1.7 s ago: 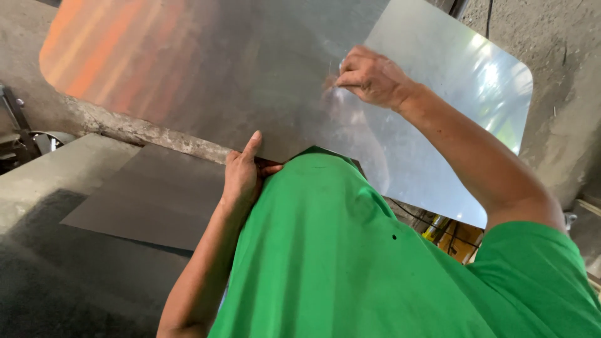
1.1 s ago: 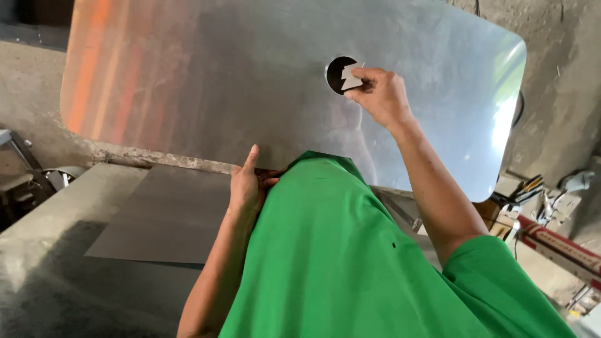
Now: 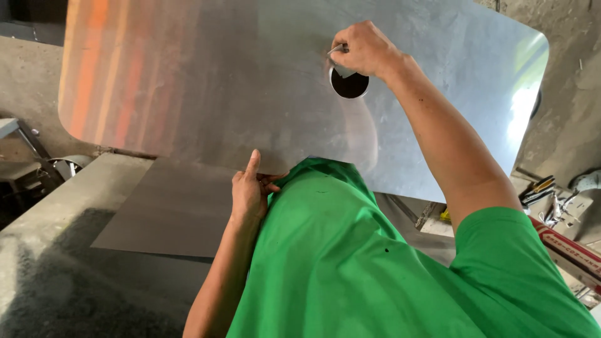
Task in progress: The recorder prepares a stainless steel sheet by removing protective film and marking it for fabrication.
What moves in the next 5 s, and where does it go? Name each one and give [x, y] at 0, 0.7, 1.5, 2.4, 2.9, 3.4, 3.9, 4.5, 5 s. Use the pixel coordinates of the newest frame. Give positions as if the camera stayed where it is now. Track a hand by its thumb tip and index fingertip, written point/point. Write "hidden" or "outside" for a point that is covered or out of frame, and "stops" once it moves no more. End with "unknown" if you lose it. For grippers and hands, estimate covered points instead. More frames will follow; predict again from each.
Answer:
large stainless steel sheet with round hole: [302, 83] [306, 82] [309, 78] [355, 92] [356, 95] [373, 99] stops
small notched metal piece: [340, 60] [351, 60] [363, 134] [349, 90] [343, 48] [349, 46] [356, 52] [359, 55] [350, 47]
left hand: [254, 153]/[273, 165] [253, 153]/[271, 165] [252, 136]/[266, 143] [347, 92]/[347, 88] [341, 52]/[341, 49] [346, 50]/[351, 44] [353, 55]/[354, 49] [357, 56]/[354, 54] [350, 48]/[350, 45]
right hand: [337, 54]/[335, 51] [348, 47]/[351, 44] [372, 125]/[370, 131] [382, 171]/[370, 178] [388, 175]/[377, 174] [401, 185]/[391, 183] stops

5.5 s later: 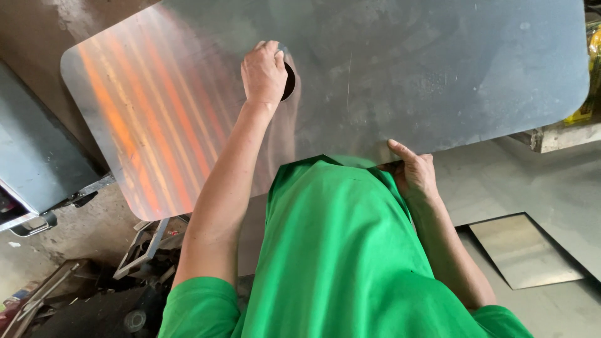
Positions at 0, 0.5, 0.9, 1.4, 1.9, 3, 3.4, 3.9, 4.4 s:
large stainless steel sheet with round hole: [319, 80] [318, 83] [312, 85] [309, 85] [314, 86] [313, 91] [312, 82] [284, 103] [268, 119]
small notched metal piece: [282, 50] [302, 77] [267, 52] [254, 62] [271, 49] [294, 101] [233, 62] [293, 145] [316, 143]
left hand: [279, 51]/[277, 45] [299, 80]/[302, 79] [265, 53]/[266, 51] [254, 65]/[256, 62] [271, 51]/[271, 46] [280, 100]/[287, 105] [234, 63]/[233, 56] [289, 141]/[289, 132] [300, 145]/[299, 137]
right hand: [394, 144]/[387, 149] [395, 141]/[389, 144] [395, 141]/[390, 143] [398, 139]/[395, 140] [395, 140]/[391, 143] [395, 139]/[392, 141] [394, 133]/[392, 135] [383, 142]/[381, 147] [314, 124]/[306, 133]

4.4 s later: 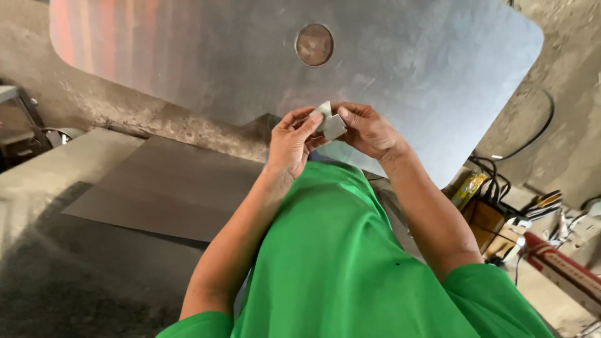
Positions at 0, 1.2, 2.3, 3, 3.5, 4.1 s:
large stainless steel sheet with round hole: [300, 70] [352, 81] [358, 85] [354, 78] [323, 73] [278, 64]
small notched metal piece: [330, 122] [292, 35] [287, 63] [318, 35] [330, 27] [309, 57]
left hand: [313, 114]/[312, 108] [323, 150]/[337, 155] [326, 149]/[341, 152] [328, 147]/[342, 150] [338, 133]/[346, 139] [337, 141]/[342, 147]
right hand: [347, 103]/[326, 108] [297, 35]/[289, 32] [304, 56]/[293, 68] [328, 33]/[320, 30] [337, 31]/[340, 31] [302, 66]/[308, 68]

